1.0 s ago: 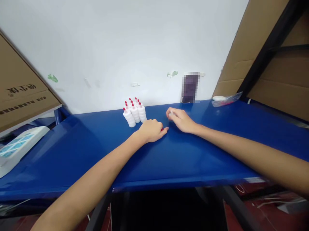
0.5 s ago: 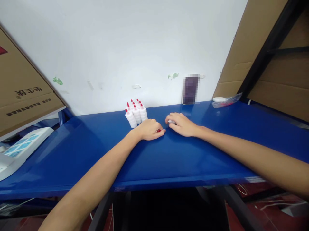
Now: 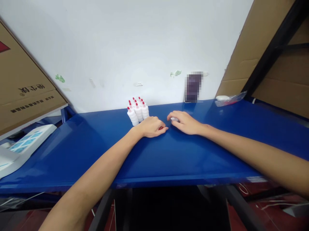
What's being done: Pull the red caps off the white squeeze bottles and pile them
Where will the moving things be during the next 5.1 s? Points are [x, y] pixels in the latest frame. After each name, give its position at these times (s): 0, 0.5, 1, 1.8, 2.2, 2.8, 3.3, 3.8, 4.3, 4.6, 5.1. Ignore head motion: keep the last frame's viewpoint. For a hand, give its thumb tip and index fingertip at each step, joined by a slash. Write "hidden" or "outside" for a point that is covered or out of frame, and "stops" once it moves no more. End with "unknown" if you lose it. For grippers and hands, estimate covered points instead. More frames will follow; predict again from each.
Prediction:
white plastic bottle stack of nozzle tops: hidden hidden hidden [175, 125] [174, 127] hidden hidden hidden [158, 130] stops
white nozzle top: hidden hidden hidden hidden hidden hidden hidden hidden [178, 125] [177, 127] [170, 126]
left hand: [168, 129]/[158, 133] [168, 130]/[159, 133] [169, 129]/[158, 133] [174, 123]/[165, 128] [175, 129]/[168, 128] [178, 132]/[169, 130] [178, 133]/[169, 130] [173, 125]/[167, 130] [164, 127]/[152, 131] [173, 126]/[158, 129] [178, 135]/[170, 133]
right hand: [173, 121]/[168, 121] [174, 121]/[168, 119] [174, 122]/[168, 118] [170, 128]/[169, 128] [168, 132]/[165, 133] [169, 129]/[179, 135] [172, 129]/[180, 134] [170, 123]/[170, 132] [172, 118]/[169, 125] [171, 119]/[170, 128] [168, 135]/[171, 139]

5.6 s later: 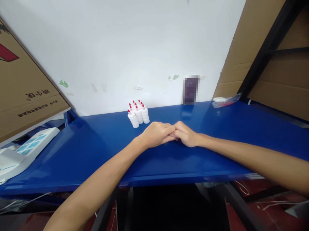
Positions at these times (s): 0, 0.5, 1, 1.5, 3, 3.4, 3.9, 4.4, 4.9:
white nozzle top: hidden [175, 129] [175, 129] hidden [158, 120] [159, 125] stops
white nozzle top: hidden hidden hidden hidden hidden hidden [174, 119] [172, 121] [170, 127]
left hand: [178, 136]/[169, 136] [161, 120]/[147, 124] [170, 125]/[155, 129] [178, 136]/[167, 133] [160, 115]/[147, 122] [164, 121]/[151, 125] [149, 100]/[145, 115] [155, 103]/[148, 116] [161, 107]/[155, 123]
right hand: [170, 133]/[179, 138] [168, 119]/[164, 124] [168, 121]/[167, 127] [167, 133]/[167, 130] [170, 120]/[177, 129] [170, 119]/[172, 123] [166, 120]/[166, 119] [166, 123]/[166, 118] [163, 132]/[160, 127]

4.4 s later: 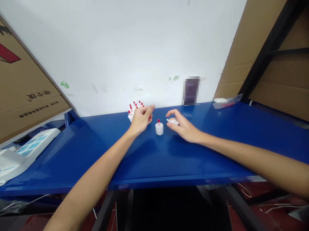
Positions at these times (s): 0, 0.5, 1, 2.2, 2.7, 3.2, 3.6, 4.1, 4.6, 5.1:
white nozzle top: [173, 122] [171, 128] [171, 128] [174, 118] [173, 115] [165, 116] [167, 119] [167, 120] [164, 116] [159, 123]
small red cap: hidden hidden hidden [174, 113] [177, 110] [161, 111] [162, 114] [163, 117] [165, 110] [158, 117]
left hand: [156, 104]/[148, 117] [162, 108]/[156, 124] [164, 111]/[158, 126] [148, 101]/[145, 114] [150, 102]/[146, 115] [155, 104]/[151, 118] stops
right hand: [167, 124]/[167, 119] [164, 133]/[161, 128] [164, 133]/[161, 121] [168, 121]/[167, 118] [169, 117]/[169, 114] [165, 115]/[161, 117] [167, 119]/[165, 116] [167, 121]/[163, 118] [168, 120]/[162, 115] [167, 129]/[155, 123]

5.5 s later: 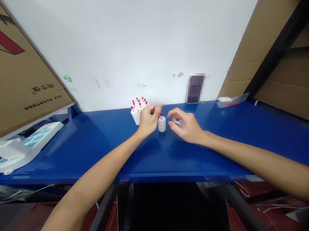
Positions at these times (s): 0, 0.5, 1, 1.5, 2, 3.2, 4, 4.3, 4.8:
white nozzle top: [178, 123] [170, 125] [169, 127] [166, 128] [165, 128] [167, 129] [163, 110] [161, 114] [162, 115]
small red cap: hidden hidden hidden hidden hidden [164, 121] [165, 103] [162, 109] [162, 110]
left hand: [164, 103]/[157, 118] [163, 102]/[158, 119] [166, 103]/[159, 119] [170, 108]/[157, 121] [164, 106]/[157, 122] [163, 107]/[159, 123] [178, 120]/[167, 129] [199, 149]/[182, 147] [196, 154]/[179, 153]
right hand: [170, 123]/[168, 118] [164, 130]/[166, 128] [171, 128]/[163, 127] [168, 130]/[162, 118] [168, 129]/[158, 122] [169, 130]/[163, 122] [169, 122]/[160, 107] [171, 125]/[157, 113] [173, 125]/[158, 115]

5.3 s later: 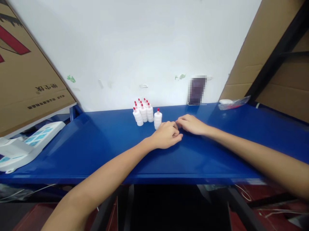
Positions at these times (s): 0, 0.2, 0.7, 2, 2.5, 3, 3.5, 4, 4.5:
white plastic bottle stack of nozzle tops: [158, 120] [150, 118] [147, 118] [148, 118] [159, 125] [167, 127] [166, 128] [167, 129] [163, 125]
white nozzle top: [158, 114] [149, 111] [146, 111] hidden [158, 115] [168, 120] [168, 128] [168, 128] [165, 125]
small red cap: [158, 110] [148, 108] [145, 107] [146, 107] [157, 111] [171, 116] hidden hidden hidden
left hand: [183, 136]/[172, 141] [174, 126]/[164, 133] [170, 113]/[166, 129] [147, 105]/[143, 105] [162, 113]/[160, 117] [178, 118]/[177, 121] [171, 130]/[169, 128] [172, 132]/[170, 130] [166, 128]/[168, 127]
right hand: [177, 121]/[182, 128] [175, 124]/[181, 130] [168, 128]/[169, 128] [210, 110]/[212, 111] [178, 124]/[183, 127] [173, 128]/[175, 132] [171, 128]/[176, 131] [170, 129]/[177, 134] [173, 123]/[182, 131]

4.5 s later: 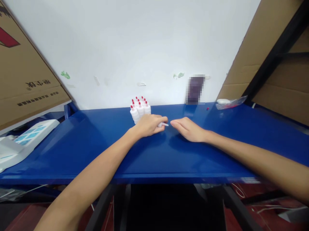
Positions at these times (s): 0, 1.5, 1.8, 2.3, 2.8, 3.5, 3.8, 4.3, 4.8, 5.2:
white nozzle top: [163, 124] [162, 121] [162, 121] [168, 121] [177, 117] stops
small red cap: hidden hidden hidden [164, 121] [163, 118] [168, 123] [169, 122] [171, 126] [172, 130] [173, 133]
left hand: [164, 127]/[165, 126] [169, 123]/[165, 123] [168, 123]/[165, 123] [171, 125]/[167, 124] [163, 123]/[162, 123] [166, 126]/[166, 126] [166, 128]/[166, 128] [168, 129]/[166, 130] [164, 126]/[168, 125] [164, 126]/[167, 124]
right hand: [171, 122]/[179, 131] [168, 135]/[174, 136] [168, 130]/[172, 133] [172, 119]/[178, 125] [178, 114]/[180, 118] [167, 124]/[173, 129] [166, 126]/[170, 128] [168, 125]/[169, 130] [171, 132]/[176, 134] [174, 137]/[177, 136]

